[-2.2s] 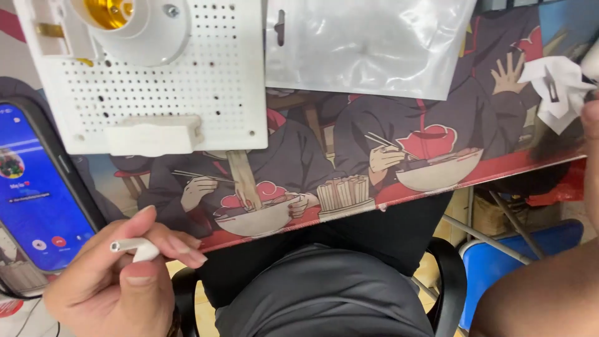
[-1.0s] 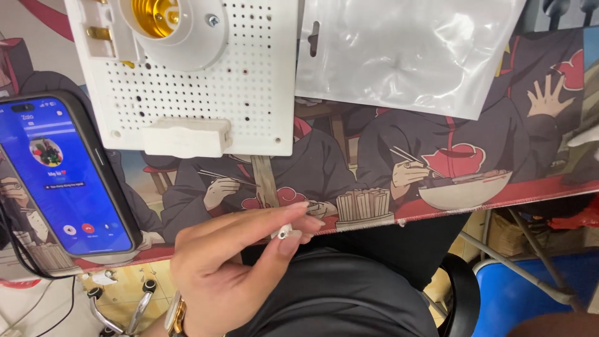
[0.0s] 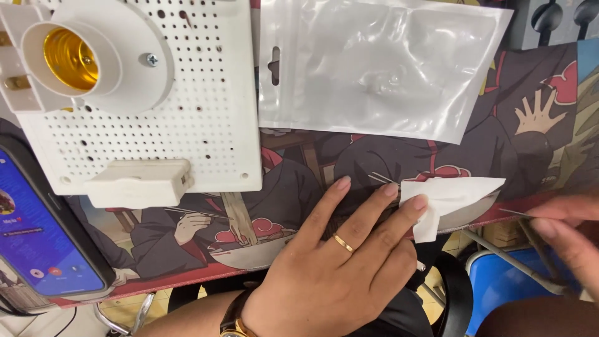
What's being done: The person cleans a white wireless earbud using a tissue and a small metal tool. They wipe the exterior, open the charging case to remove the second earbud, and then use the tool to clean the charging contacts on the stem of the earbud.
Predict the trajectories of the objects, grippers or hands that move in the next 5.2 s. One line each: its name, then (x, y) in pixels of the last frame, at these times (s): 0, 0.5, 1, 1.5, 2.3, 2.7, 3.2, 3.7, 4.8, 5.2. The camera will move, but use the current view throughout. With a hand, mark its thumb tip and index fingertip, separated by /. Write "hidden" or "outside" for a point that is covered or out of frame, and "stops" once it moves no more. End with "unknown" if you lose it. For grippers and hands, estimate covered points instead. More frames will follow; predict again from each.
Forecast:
white wireless earbud: (419, 266) (365, 258) (381, 230) (366, 254) (382, 310) (378, 311) (378, 309) (374, 310) (375, 318) (378, 321)
white tissue: (446, 200) (417, 209) stops
small metal blade: (517, 213) (434, 87) (423, 79) (409, 220) (459, 289) (452, 293) (453, 292) (453, 294) (456, 296) (464, 311)
left hand: (422, 252)/(396, 247) (362, 233)/(361, 245) (367, 215)/(360, 226) (358, 269)/(383, 259) (368, 301)/(384, 292) (366, 304)/(378, 293) (370, 301)/(378, 291) (368, 303)/(372, 298) (365, 307)/(374, 298) (367, 308)/(378, 298)
right hand: (536, 222)/(527, 219) (451, 94)/(459, 95) (440, 90)/(441, 87) (494, 235)/(463, 233) (501, 304)/(478, 274) (494, 308)/(473, 280) (493, 306)/(474, 282) (490, 307)/(471, 281) (479, 308)/(468, 275) (489, 306)/(439, 243)

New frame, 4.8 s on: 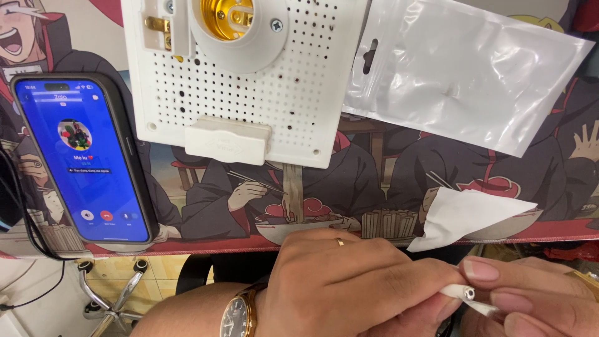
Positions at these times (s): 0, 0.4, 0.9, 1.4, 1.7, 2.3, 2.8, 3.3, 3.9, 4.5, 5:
white wireless earbud: (456, 291) (458, 294) (449, 284) (454, 305) (453, 303) (455, 305) (406, 239) (435, 236) (446, 258) (422, 208) (381, 215)
white tissue: (465, 215) (465, 215) (465, 215) (465, 215) (465, 215) (465, 215) (465, 215) (473, 218) (443, 202) (424, 194) (404, 197)
small metal blade: (482, 308) (491, 321) (505, 302) (495, 313) (484, 309) (497, 312) (476, 260) (459, 217) (492, 209) (430, 185) (430, 185)
white earbud charging case: hidden hidden hidden hidden hidden hidden hidden hidden outside outside (573, 195)
left hand: (448, 280)/(453, 275) (451, 281)/(457, 276) (434, 281)/(448, 318) (439, 294)/(451, 335) (439, 287)/(445, 333) (440, 290)/(446, 332) (386, 240)/(425, 205) (426, 248)/(437, 223) (440, 256)/(447, 247) (423, 221)/(416, 206) (371, 214)/(377, 195)
right hand: (503, 322)/(494, 291) (517, 321)/(470, 255) (502, 314)/(542, 296) outside/(545, 303) (509, 329)/(510, 288) outside/(546, 298) outside/(576, 197) (490, 214)/(483, 216) (536, 218)/(528, 219) (591, 205)/(596, 182) (584, 210)/(563, 198)

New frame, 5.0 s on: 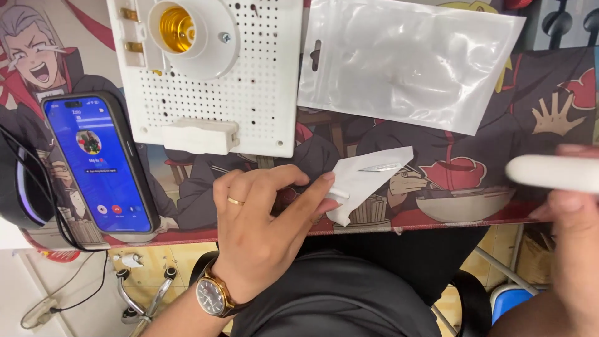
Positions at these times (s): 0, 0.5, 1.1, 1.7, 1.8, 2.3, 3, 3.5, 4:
white wireless earbud: (338, 194) (325, 194) stops
white wireless earbud: hidden hidden (354, 315) outside outside outside outside outside outside
white earbud charging case: (556, 173) (338, 285) (315, 313) (323, 325) (322, 327) outside outside outside (306, 331)
left hand: (328, 193)/(329, 174) (324, 292)/(334, 265) (294, 309)/(320, 286) (294, 317)/(323, 295) (294, 315)/(324, 298) (290, 318)/(326, 303) (281, 321)/(322, 304) (280, 318)/(321, 304) (279, 315)/(322, 300)
right hand: (569, 188)/(553, 179) (362, 284)/(362, 259) (353, 319)/(355, 298) outside outside outside/(369, 336) outside/(354, 323) outside/(350, 319) outside/(356, 312)

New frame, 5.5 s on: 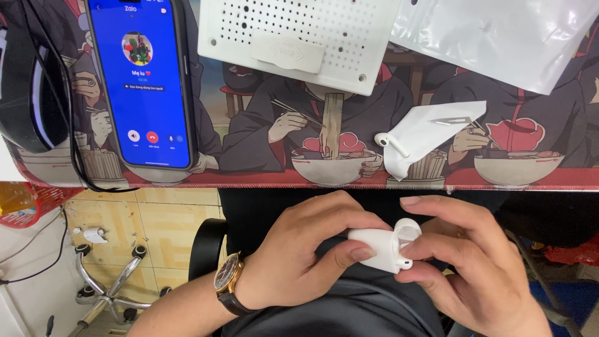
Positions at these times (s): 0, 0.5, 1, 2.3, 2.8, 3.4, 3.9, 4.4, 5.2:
white wireless earbud: (403, 263) (554, 225) (577, 131) (595, 105) (544, 174) (487, 227) (480, 235) (481, 239) hidden
white earbud charging case: (383, 248) (381, 230) (364, 202) (438, 226) (443, 202) (480, 219) (478, 219) (468, 224) (522, 184)
left hand: (366, 243)/(385, 228) (366, 245)/(372, 209) (355, 223)/(354, 178) (390, 233)/(395, 214) (409, 226)/(404, 195) (446, 248)/(442, 205) (442, 244)/(442, 207) (444, 244)/(443, 209) (432, 260)/(429, 182)
right hand: (403, 265)/(408, 242) (527, 233)/(531, 233) (583, 150)/(567, 153) outside (545, 178)/(572, 166) (504, 229)/(523, 221) (493, 246)/(502, 206) (477, 252)/(491, 201) (526, 207)/(517, 181)

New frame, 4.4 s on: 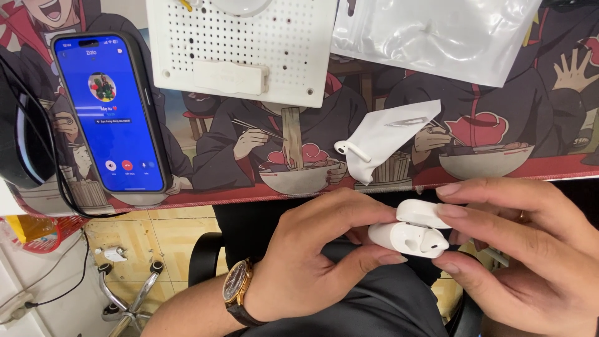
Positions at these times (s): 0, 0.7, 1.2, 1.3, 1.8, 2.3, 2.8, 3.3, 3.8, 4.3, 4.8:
white wireless earbud: (350, 149) (350, 149) (350, 149) (350, 149) (314, 175) (374, 239) (396, 182) (359, 188) (379, 208) (371, 196) (349, 190)
white tissue: (387, 135) (387, 135) (387, 135) (387, 135) (376, 145) (393, 150) (410, 150) (406, 150) (423, 148) (410, 151) (410, 151)
small metal blade: (408, 122) (408, 122) (408, 122) (408, 122) (404, 133) (411, 143) (434, 155) (405, 162) (415, 174) (423, 184) (409, 184)
white earbud charging case: (410, 232) (504, 177) hidden hidden hidden hidden outside stops
left hand: (394, 252)/(395, 216) (388, 268)/(379, 190) (327, 145)/(353, 141) (325, 148)/(350, 142) (307, 182)/(313, 165) (363, 256)/(396, 224) (371, 176)/(385, 173) (340, 177)/(362, 178) (378, 200)/(374, 201) (366, 184)/(366, 188) (354, 200)/(359, 176)
right hand: (442, 256)/(448, 204) (511, 200)/(502, 174) unknown

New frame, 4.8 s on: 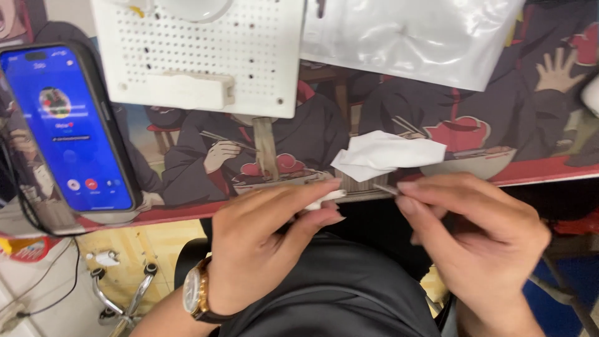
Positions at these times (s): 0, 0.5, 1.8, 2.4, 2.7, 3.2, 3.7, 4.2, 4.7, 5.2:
white wireless earbud: (324, 198) (360, 297) outside outside outside outside outside outside outside outside
small metal blade: (387, 189) (455, 287) outside outside outside outside outside outside outside outside
left hand: (330, 208)/(334, 183) (357, 311)/(375, 300) outside outside outside outside outside outside outside outside
right hand: (405, 197)/(411, 190) (451, 278)/(464, 273) outside outside outside outside outside outside outside outside

